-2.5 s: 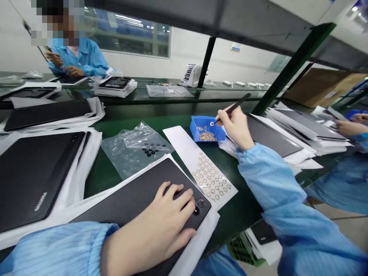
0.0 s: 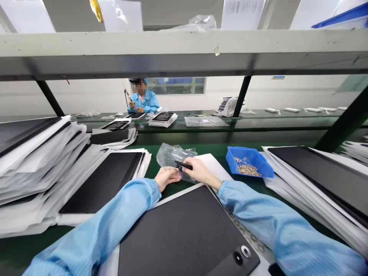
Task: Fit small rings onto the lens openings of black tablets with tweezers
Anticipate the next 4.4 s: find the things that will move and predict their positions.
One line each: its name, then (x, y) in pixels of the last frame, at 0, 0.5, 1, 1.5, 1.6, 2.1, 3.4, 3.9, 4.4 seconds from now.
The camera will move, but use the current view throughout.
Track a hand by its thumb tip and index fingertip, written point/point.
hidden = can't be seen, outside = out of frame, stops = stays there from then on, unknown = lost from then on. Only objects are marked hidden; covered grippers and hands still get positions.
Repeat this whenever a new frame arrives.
black tweezers: (184, 165) (183, 165) (183, 168) (195, 160) (204, 172) (254, 233) (289, 241) (278, 235) (278, 236)
clear plastic bag of black lens rings: (175, 159) (177, 158) (178, 156) (179, 167) (176, 169) stops
small black lens ring: hidden hidden hidden (191, 172) (201, 187) (247, 253) stops
left hand: (178, 165)/(179, 167) (182, 168)/(182, 169) (182, 167)/(183, 169) (179, 175)/(176, 179) (176, 186)/(166, 187) (223, 269)/(236, 259) (221, 259)/(244, 257) (220, 261)/(244, 258) (225, 262)/(239, 256)
right hand: (184, 169)/(184, 170) (181, 169)/(184, 175) (181, 172)/(184, 175) (192, 171)/(197, 175) (203, 187)/(209, 191) (248, 249)/(257, 258) (277, 231)/(272, 249) (258, 226)/(264, 244) (255, 226)/(266, 243)

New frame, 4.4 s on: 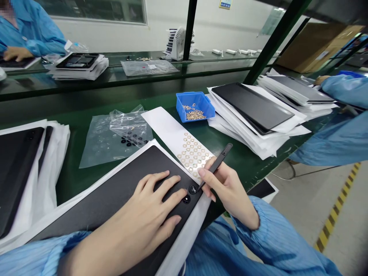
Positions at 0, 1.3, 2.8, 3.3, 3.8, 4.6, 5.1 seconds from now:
black tweezers: (215, 166) (96, 128) (138, 109) (151, 91) (195, 109) (203, 121) (220, 173)
black tablet with white foam sheet: (118, 203) (118, 203) (138, 216) (55, 197) outside stops
left hand: (174, 208)/(186, 195) (181, 219)/(182, 197) (121, 147)/(112, 172) unknown
right hand: (197, 167)/(206, 176) (98, 141)/(101, 140) (133, 121)/(142, 126) (134, 106)/(147, 111) (178, 100)/(187, 118) (188, 122)/(195, 126) (214, 168)/(211, 178)

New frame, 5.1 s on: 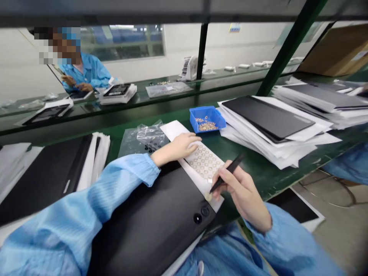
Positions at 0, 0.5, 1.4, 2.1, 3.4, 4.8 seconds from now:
black tweezers: (227, 173) (230, 187) (229, 189) (230, 189) (250, 208) (187, 106)
black tablet with white foam sheet: (152, 222) (147, 207) (145, 210) stops
small tan adhesive ring: (209, 197) (207, 212) (205, 212) (205, 212) (205, 210) hidden
left hand: (198, 147)/(203, 143) (196, 244)/(209, 233) (191, 240)/(209, 226) (191, 237)/(210, 226) (197, 222)/(204, 210) (142, 151)/(141, 159)
right hand: (220, 167)/(220, 179) (220, 181)/(220, 194) (220, 182)/(220, 195) (221, 183)/(221, 196) (221, 204)/(223, 203) (183, 111)/(185, 113)

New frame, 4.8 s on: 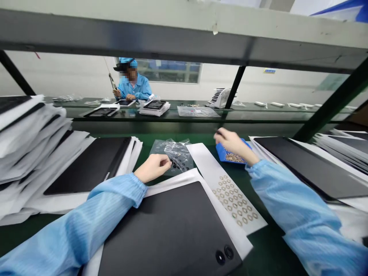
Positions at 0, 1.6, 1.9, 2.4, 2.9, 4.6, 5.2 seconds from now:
black tweezers: (220, 133) (177, 151) (175, 152) (179, 154) (173, 155) (182, 149) (242, 233)
clear plastic bag of black lens rings: (173, 156) (165, 151) (164, 151) (164, 150) (164, 150) hidden (162, 157)
small black lens ring: hidden hidden hidden hidden hidden (177, 158) (229, 251)
left hand: (171, 163)/(168, 171) (169, 157)/(172, 161) stops
right hand: (214, 136)/(216, 140) (170, 157)/(175, 160) (170, 157)/(173, 159) (179, 157)/(177, 156) (168, 160)/(176, 163) (177, 159)/(181, 162) (231, 248)/(237, 256)

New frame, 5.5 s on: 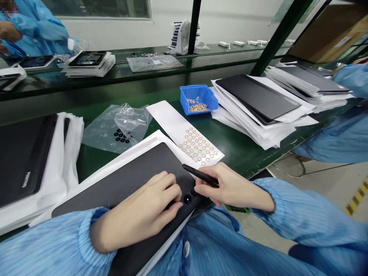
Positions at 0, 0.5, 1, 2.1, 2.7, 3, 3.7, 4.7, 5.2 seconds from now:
black tweezers: (201, 176) (226, 155) (214, 164) (124, 110) (94, 111) (125, 105) (94, 97) (169, 130) (170, 119)
black tablet with white foam sheet: (132, 195) (132, 195) (132, 195) (132, 195) (132, 195) (132, 195) (132, 195) (140, 203) outside
small black lens ring: (195, 192) (195, 192) (195, 192) (195, 192) (195, 192) (195, 192) (195, 192) (198, 187) outside
left hand: (177, 199)/(176, 209) (172, 202)/(193, 200) (167, 203)/(197, 196) (181, 210)/(199, 204) (183, 210)/(199, 200) (177, 195)/(180, 189) (176, 193)/(178, 184) (141, 146)/(141, 156) outside
right hand: (196, 187)/(203, 193) (203, 163)/(206, 181) (201, 174)/(199, 177) (110, 120)/(117, 119) (96, 127)/(97, 125) (110, 113)/(117, 114) (93, 111)/(98, 116) (152, 145)/(171, 144) (151, 130)/(171, 135)

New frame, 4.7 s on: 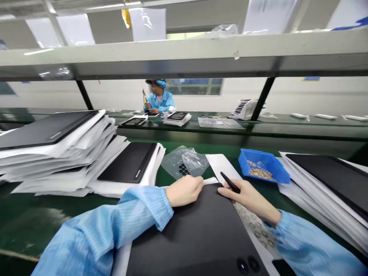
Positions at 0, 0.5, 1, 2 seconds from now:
black tweezers: (231, 182) (235, 174) (276, 180) (264, 185)
black tablet with white foam sheet: (193, 234) (131, 151) (145, 161) (145, 161)
small black lens ring: (254, 264) (154, 125) hidden hidden
left hand: (202, 185)/(199, 192) (133, 125)/(129, 128) (174, 139)/(168, 137) (239, 201)/(238, 200)
right hand: (214, 188)/(228, 195) (219, 177)/(231, 188) (258, 165)/(261, 184) (246, 177)/(255, 185)

